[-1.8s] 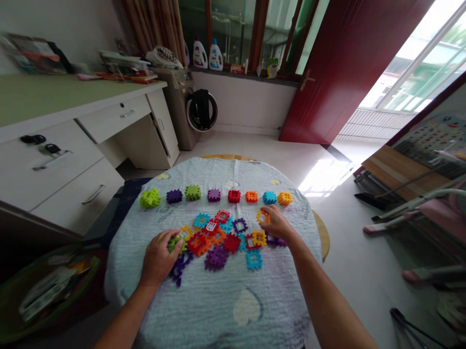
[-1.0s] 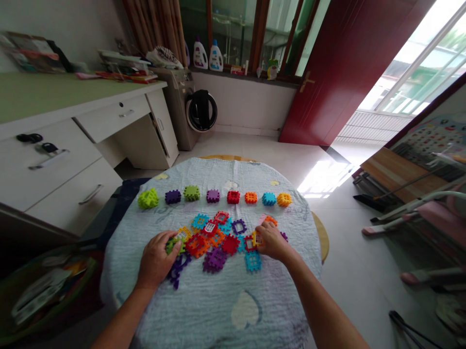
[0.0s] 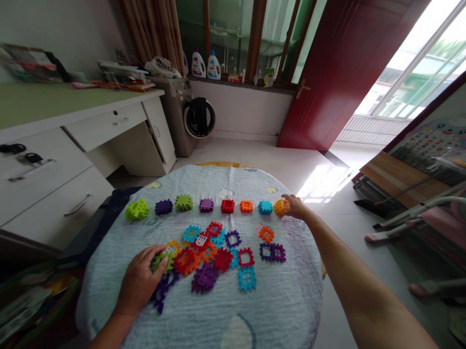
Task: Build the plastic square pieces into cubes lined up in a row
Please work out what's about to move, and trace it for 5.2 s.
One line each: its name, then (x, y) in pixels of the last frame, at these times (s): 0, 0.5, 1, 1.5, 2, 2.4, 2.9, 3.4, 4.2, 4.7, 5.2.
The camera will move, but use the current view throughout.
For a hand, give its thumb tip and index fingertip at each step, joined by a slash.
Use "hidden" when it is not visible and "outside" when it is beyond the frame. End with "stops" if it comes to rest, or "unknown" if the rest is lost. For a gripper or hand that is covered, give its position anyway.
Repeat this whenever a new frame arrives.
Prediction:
dark purple square frame piece: (267, 252) (267, 252) (267, 252) (266, 250) (260, 243) (235, 236) (236, 237) (231, 247) (205, 271) (163, 204) (166, 204)
dark purple square frame piece: (232, 239) (232, 239) (232, 239) (232, 239) (232, 239) (232, 239) (234, 240) (230, 250) (204, 275) (163, 207) (166, 206)
left hand: (166, 257)/(165, 250) (166, 258)/(164, 250) (166, 257)/(165, 250) (167, 257)/(165, 251) (162, 256)/(164, 250) (160, 257)/(163, 251) (157, 257)/(161, 251) (164, 262)/(167, 252) (197, 281)/(204, 262) (155, 213)/(161, 203) unknown
right hand: (284, 214)/(281, 197) (282, 215)/(279, 202) (288, 229)/(289, 219) (271, 260)/(265, 241) (264, 253)/(255, 238) (242, 243)/(231, 232) (239, 246)/(234, 234) (232, 257)/(225, 244) (214, 283)/(202, 251) (244, 265)/(248, 249) (247, 265)/(247, 251)

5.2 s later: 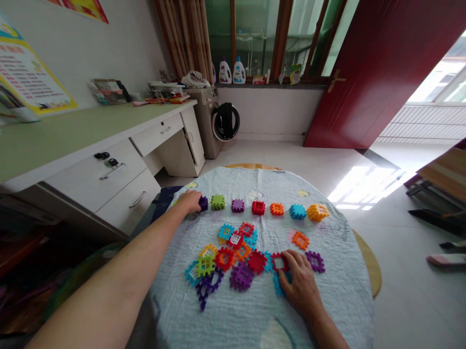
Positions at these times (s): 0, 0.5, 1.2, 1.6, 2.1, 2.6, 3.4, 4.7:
green square piece: (206, 265) (206, 265) (206, 265) (206, 265) (206, 265) (206, 265) (207, 236) (218, 199)

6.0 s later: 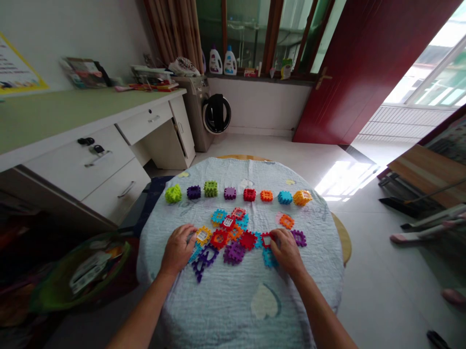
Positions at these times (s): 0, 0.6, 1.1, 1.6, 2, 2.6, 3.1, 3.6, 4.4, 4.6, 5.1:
solid red square piece: (248, 240) (263, 221) (266, 222) (266, 222) (266, 222) (266, 222) (266, 222) (266, 222) (264, 222) (259, 210) (248, 192)
red square frame piece: (267, 239) (267, 239) (267, 239) (268, 240) (268, 239) (270, 235) (271, 232) (273, 234) (265, 220) (260, 208) (249, 190)
left hand: (196, 234)/(198, 231) (196, 235)/(196, 233) (196, 236)/(196, 233) (195, 236)/(196, 233) (195, 235)/(195, 233) (195, 236)/(196, 233) (195, 236)/(196, 233) (196, 231)/(196, 231) (196, 220)/(198, 219) stops
right hand: (271, 241)/(266, 234) (266, 218)/(262, 220) (268, 231)/(264, 226) (268, 246)/(263, 238) (272, 243)/(264, 232) (271, 253)/(265, 249) (269, 238)/(272, 224) (269, 237)/(273, 230) (263, 227)/(267, 221) (259, 216)/(262, 208) (249, 198)/(249, 189)

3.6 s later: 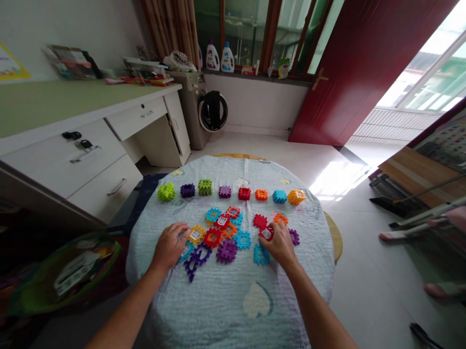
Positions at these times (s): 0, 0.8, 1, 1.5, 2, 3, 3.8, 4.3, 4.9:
solid red square piece: (260, 221) (258, 221) (254, 209) (243, 191) stops
red square frame piece: (267, 233) (259, 219) (254, 207) (243, 189) stops
light blue square piece: (261, 255) (261, 255) (261, 255) (261, 255) (261, 255) (261, 255) (264, 247) (265, 231) (259, 224)
light blue square piece: (243, 239) (243, 239) (243, 239) (243, 239) (243, 239) (243, 239) (243, 239) (243, 239) (258, 226)
left hand: (189, 230)/(189, 230) (189, 219)/(191, 218) stops
right hand: (262, 235)/(267, 229) (257, 226)/(261, 220) (253, 215)/(256, 207) (244, 197)/(244, 188) (249, 225)/(247, 214) (266, 236)/(266, 229) (269, 248)/(269, 234) (262, 237)/(265, 226) (259, 233)/(261, 226)

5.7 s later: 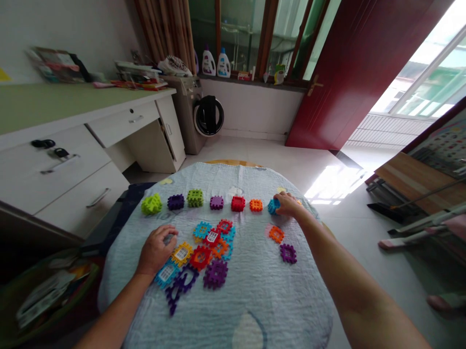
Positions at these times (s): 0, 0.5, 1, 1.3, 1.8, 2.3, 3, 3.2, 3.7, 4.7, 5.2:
light blue square piece: (202, 231) (202, 231) (202, 231) (202, 231) (203, 231) (255, 237) (256, 237) (256, 237) (255, 238) (276, 205) (275, 204)
light blue square piece: (229, 234) (229, 234) (229, 234) (229, 234) (229, 234) (229, 234) (225, 234) (222, 235) (258, 233) (277, 202) (276, 202)
orange square frame piece: (220, 248) (220, 248) (225, 251) (227, 252) (229, 254) stops
right hand: (278, 211)/(273, 200) (264, 218)/(260, 204) (225, 260)/(224, 260) (227, 250)/(222, 245) (205, 235)/(207, 227) (256, 234)/(261, 233) (229, 241)/(226, 226) (225, 242)/(225, 230) (261, 241)/(258, 226) (281, 211)/(278, 198) (281, 210)/(276, 197)

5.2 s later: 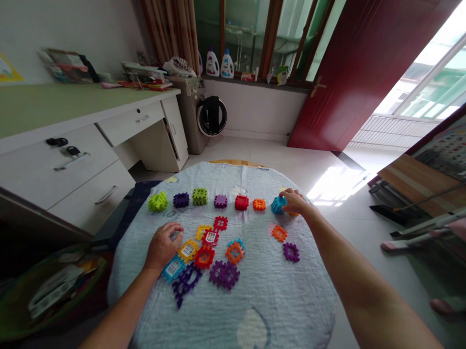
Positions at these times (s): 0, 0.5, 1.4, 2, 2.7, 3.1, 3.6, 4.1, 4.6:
orange square frame piece: (235, 252) (235, 252) (252, 247) (280, 230) (265, 214) (258, 201) stops
orange square frame piece: (280, 234) (280, 234) (280, 234) (280, 234) (265, 217) (258, 204) stops
right hand: (284, 210)/(279, 197) (256, 240)/(249, 226) (251, 255)/(253, 243) (278, 236)/(282, 228) (266, 222)/(265, 212) (260, 207)/(259, 198) (261, 208)/(260, 201) (251, 230)/(248, 222) (251, 245)/(248, 238)

